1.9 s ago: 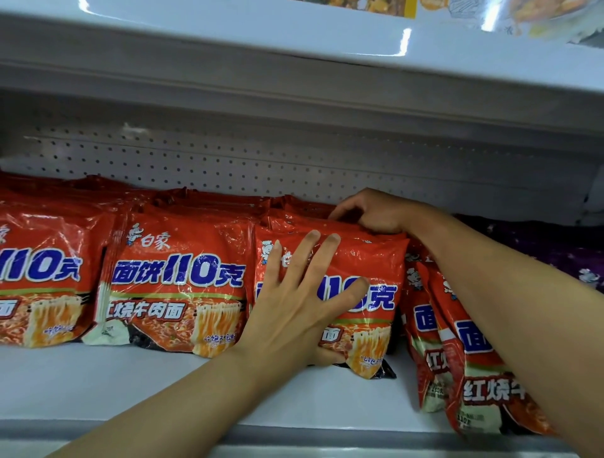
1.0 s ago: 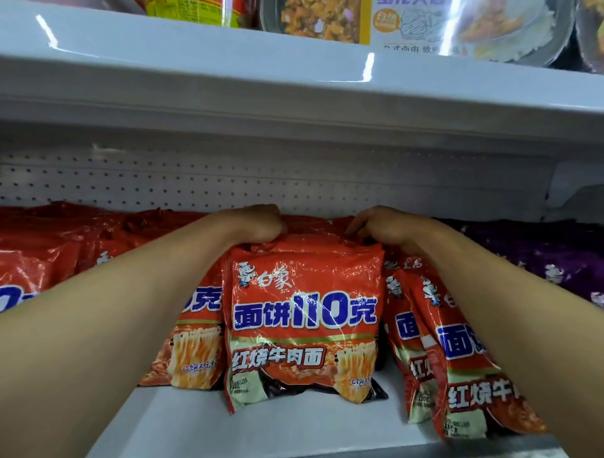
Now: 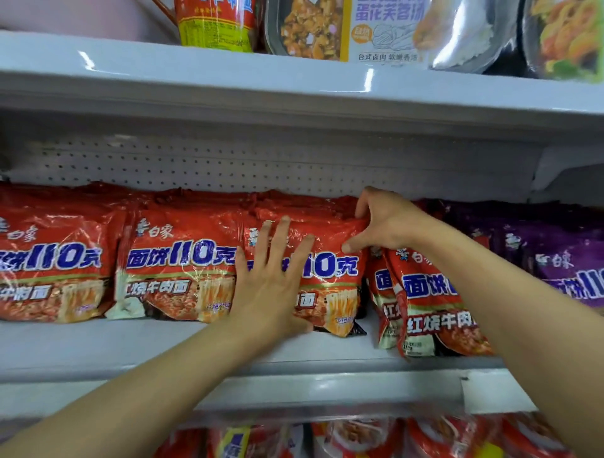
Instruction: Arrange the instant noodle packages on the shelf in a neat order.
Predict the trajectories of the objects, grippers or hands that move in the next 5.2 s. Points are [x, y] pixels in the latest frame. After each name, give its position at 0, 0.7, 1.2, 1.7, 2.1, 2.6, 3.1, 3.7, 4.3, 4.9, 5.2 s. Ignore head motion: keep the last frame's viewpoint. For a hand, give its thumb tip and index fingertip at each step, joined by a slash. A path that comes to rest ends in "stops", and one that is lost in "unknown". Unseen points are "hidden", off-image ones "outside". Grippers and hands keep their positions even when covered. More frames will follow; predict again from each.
red instant noodle packet: [444, 297] [444, 297] [444, 297] [444, 297] [444, 297] [444, 297] [444, 297] [444, 297] [455, 293] [433, 293] [429, 289]
left hand: [320, 319]/[308, 227] [287, 337]/[275, 248] [265, 329]/[266, 289] [258, 304]/[306, 277] [267, 335]/[293, 282] [270, 333]/[297, 273] [293, 340]/[312, 278] [344, 314]/[338, 260] [502, 329]/[475, 252] [487, 335]/[466, 238] [473, 322]/[465, 228]
right hand: [339, 250]/[352, 216] [357, 235]/[369, 202] [381, 274]/[374, 232] [382, 261]/[377, 218] [343, 305]/[360, 288] [364, 310]/[362, 308] [330, 317]/[346, 309] [397, 278]/[408, 281] [485, 217]/[463, 220] [447, 242]/[461, 245] [455, 237]/[467, 239]

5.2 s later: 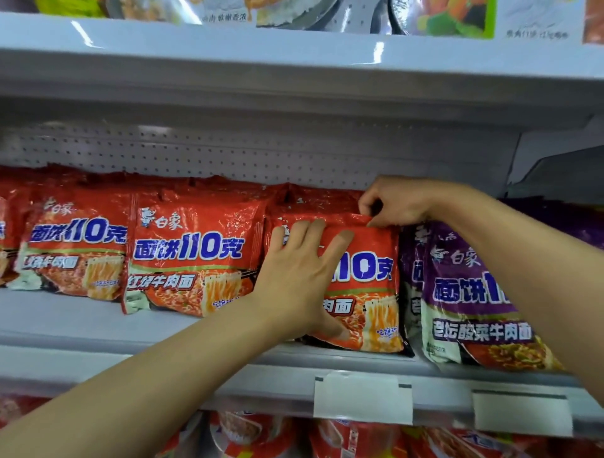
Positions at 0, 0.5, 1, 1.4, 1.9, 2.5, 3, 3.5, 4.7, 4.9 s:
left hand: [355, 320]/[353, 216] [350, 327]/[346, 220] [340, 341]/[340, 235] [337, 335]/[339, 235] [337, 333]/[345, 236] [335, 330]/[340, 238] [346, 299]/[330, 221] [299, 188]/[297, 196] [282, 201]/[282, 202] [276, 181]/[279, 183]
right hand: [364, 228]/[370, 230] [356, 221]/[337, 214] [345, 192]/[340, 192] [358, 211]/[339, 209] [361, 201]/[343, 190] [358, 202]/[368, 193] [373, 185]/[357, 192] [376, 200]/[366, 213] [370, 214]/[369, 211] [372, 206]/[372, 199]

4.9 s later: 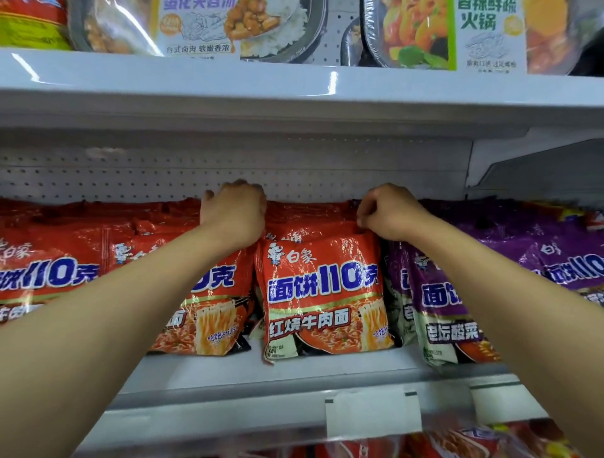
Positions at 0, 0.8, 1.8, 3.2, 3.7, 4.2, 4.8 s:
red instant noodle packet: [326, 295] [318, 284] [320, 284] [318, 289] [335, 290] stops
purple instant noodle packet: [467, 300] [467, 300] [467, 300] [467, 300] [475, 292] [455, 293] [465, 288]
left hand: [260, 203]/[262, 203] [315, 319]/[300, 224] [323, 309]/[284, 221] [347, 351]/[327, 263] [513, 336]/[480, 247] [499, 337]/[473, 231] [477, 321]/[476, 224]
right hand: [356, 220]/[355, 213] [345, 288]/[348, 221] [347, 214]/[355, 231] [485, 336]/[495, 277] [569, 260]/[554, 235] [473, 235]/[463, 232] [468, 201]/[460, 204]

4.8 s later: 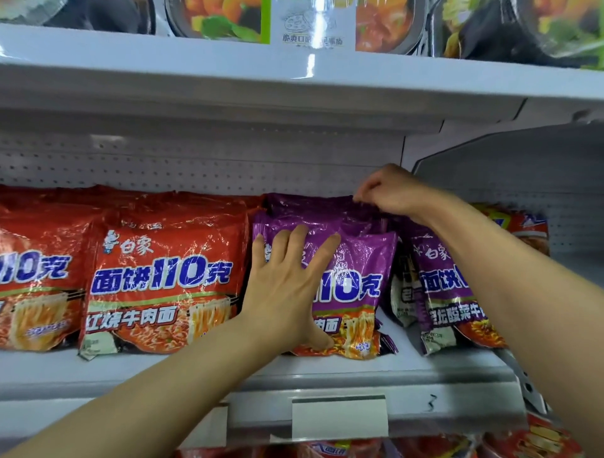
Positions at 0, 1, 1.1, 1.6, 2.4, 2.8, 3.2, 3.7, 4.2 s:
left hand: [340, 327]/[338, 222] [331, 369]/[323, 248] [331, 369]/[324, 248] [361, 288]/[322, 206] [273, 201]/[272, 200] [276, 212]/[280, 212] [261, 206]/[271, 205] [248, 198]/[260, 194] [333, 351]/[359, 267]
right hand: [361, 198]/[357, 200] [338, 218]/[314, 211] [336, 218]/[311, 211] [369, 190]/[355, 195] [370, 213]/[363, 210] [359, 223]/[363, 216] [374, 203]/[379, 200] [388, 212]/[379, 210] [360, 276]/[377, 224]

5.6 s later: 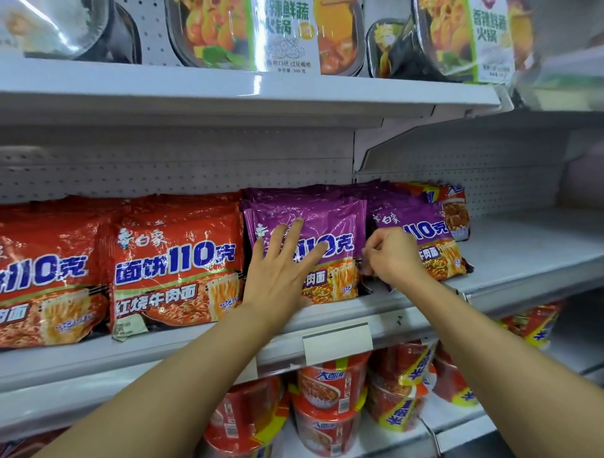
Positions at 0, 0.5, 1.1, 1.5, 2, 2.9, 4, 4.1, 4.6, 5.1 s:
purple instant noodle packet: [417, 239] [417, 239] [417, 239] [411, 239] [393, 242] [391, 240] [390, 242] [390, 242] [392, 240] [395, 238]
left hand: [315, 290]/[326, 230] [301, 287]/[317, 239] [413, 269]/[404, 217] [437, 262]/[422, 206] [413, 260]/[403, 194] [406, 279]/[390, 211] [358, 190]/[356, 194] [354, 192]/[354, 196] [353, 202]/[355, 199] [359, 199]/[362, 180]
right hand: [366, 247]/[364, 254] [358, 283]/[342, 289] [449, 238]/[445, 220] [445, 205]/[435, 192] [404, 201]/[400, 196] [398, 193]/[388, 194] [411, 190]/[405, 191] [411, 190]/[405, 192] [422, 211]/[425, 200] [431, 219]/[431, 199]

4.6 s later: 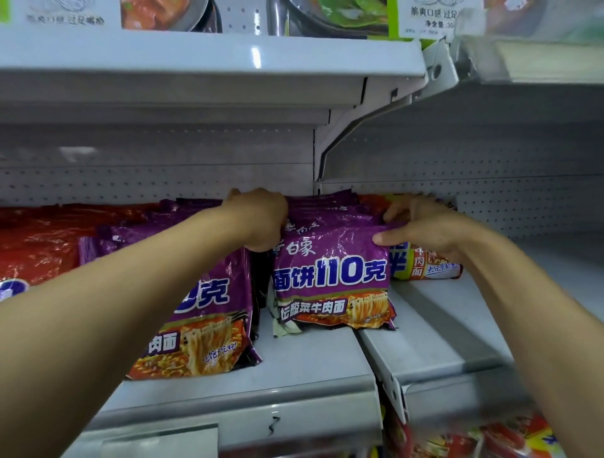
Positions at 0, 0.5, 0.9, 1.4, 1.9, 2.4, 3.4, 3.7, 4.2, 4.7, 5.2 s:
purple instant noodle packet: [179, 304] [179, 304] [179, 304] [179, 304] [179, 304] [179, 304] [166, 302] [173, 298] [169, 302] stops
left hand: [263, 226]/[279, 220] [265, 224]/[279, 197] [321, 309]/[355, 256] [309, 300]/[348, 252] [301, 316]/[313, 291] [210, 322]/[231, 279] [154, 358]/[134, 261] [145, 361]/[122, 262] outside outside unknown
right hand: [367, 242]/[377, 225] [382, 254]/[390, 223] [379, 318]/[379, 293] [380, 310]/[386, 295] [391, 310]/[402, 285] [299, 303]/[309, 290] [210, 334]/[223, 271] [218, 349]/[221, 274] [116, 408]/[167, 314] outside outside

